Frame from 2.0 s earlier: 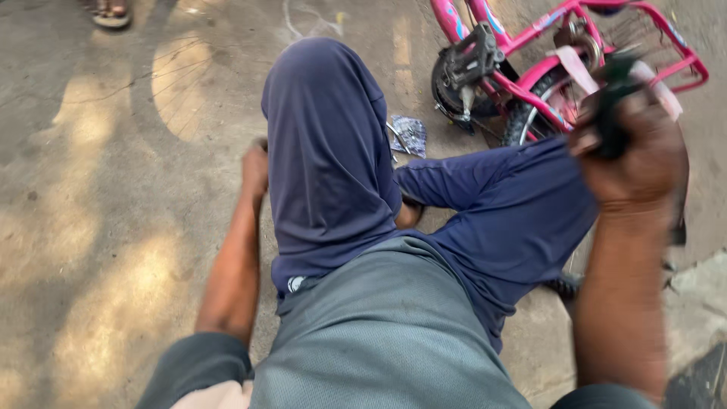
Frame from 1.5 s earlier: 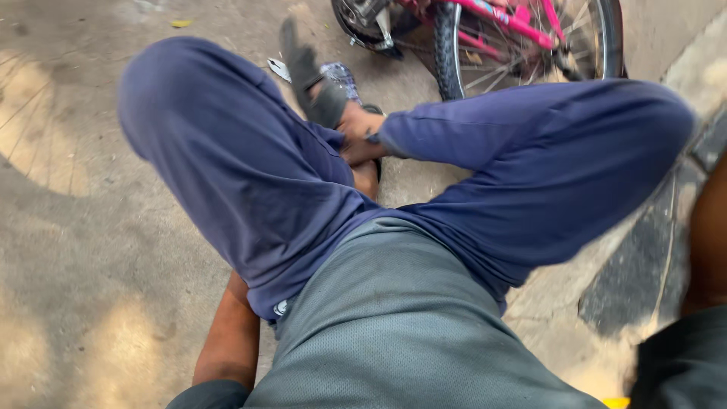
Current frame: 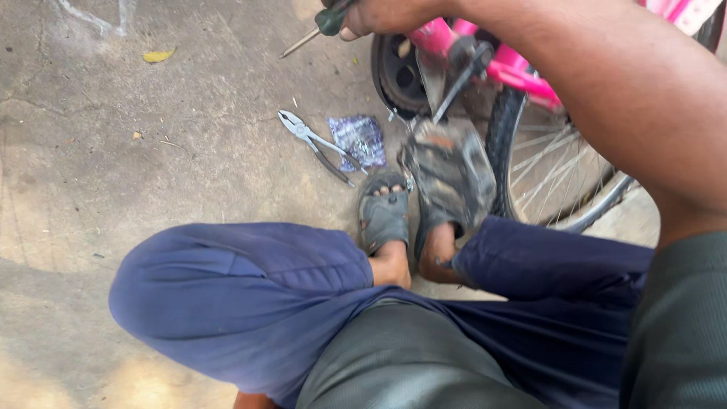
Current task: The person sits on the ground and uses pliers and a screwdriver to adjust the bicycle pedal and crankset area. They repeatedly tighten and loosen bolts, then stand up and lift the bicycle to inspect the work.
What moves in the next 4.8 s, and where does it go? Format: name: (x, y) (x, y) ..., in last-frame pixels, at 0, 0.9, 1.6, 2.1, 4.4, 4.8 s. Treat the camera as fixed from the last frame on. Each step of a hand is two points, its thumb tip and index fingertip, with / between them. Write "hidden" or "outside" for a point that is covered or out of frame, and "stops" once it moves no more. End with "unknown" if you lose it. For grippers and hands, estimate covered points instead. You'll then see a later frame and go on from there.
pink bicycle: (500, 62) (500, 62) (500, 62) (500, 62) (401, 175) (396, 210)
green-handled screwdriver: (324, 25) (169, 93) stops
left hand: (277, 254)/(241, 246) (283, 264)/(233, 243) (551, 406)/(448, 332) (428, 225)/(372, 211) outside (130, 76)/(126, 42)
right hand: (335, 36)/(352, 22) outside (662, 316)/(650, 322) outside/(696, 284) outside outside

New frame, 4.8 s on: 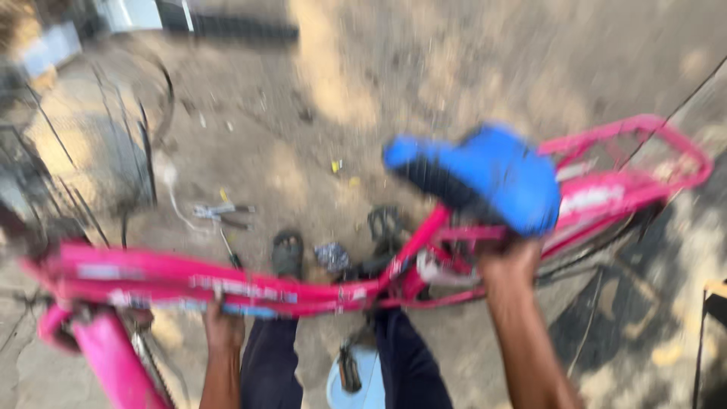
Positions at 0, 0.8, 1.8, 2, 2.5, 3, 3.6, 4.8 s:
pink bicycle: (369, 286) (326, 248) (348, 230) (343, 225) (315, 209) (321, 216) (255, 229) (53, 229)
left hand: (220, 293)/(217, 275) (191, 292)/(184, 280) outside outside outside outside outside outside
right hand: (535, 196)/(517, 178) (614, 191)/(565, 143) (495, 271)/(495, 245) (478, 304)/(475, 273) (457, 343)/(444, 314) (494, 283)/(484, 263) (441, 278)/(421, 272) (272, 50)/(291, 11)

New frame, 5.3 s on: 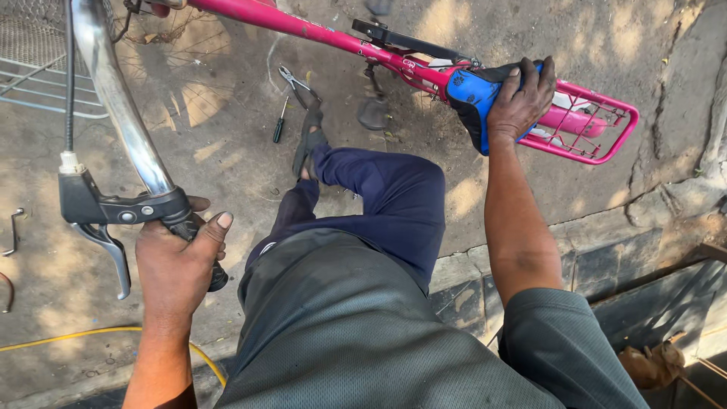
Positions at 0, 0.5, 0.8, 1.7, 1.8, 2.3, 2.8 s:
pink bicycle: (386, 58) (385, 58) (386, 62) (381, 52) (378, 46) (393, 39) (405, 42)
left hand: (228, 218)/(209, 210) (221, 217)/(199, 207) (209, 217)/(187, 205) (211, 231)/(192, 215) (207, 242)/(190, 225) (205, 257)/(184, 238) (206, 229)/(189, 211)
right hand: (515, 70)/(525, 61) (507, 69)/(518, 58) (503, 69)/(513, 59) (504, 75)/(512, 66) (503, 79)/(512, 70) (504, 84)/(515, 72) (511, 67)/(521, 59)

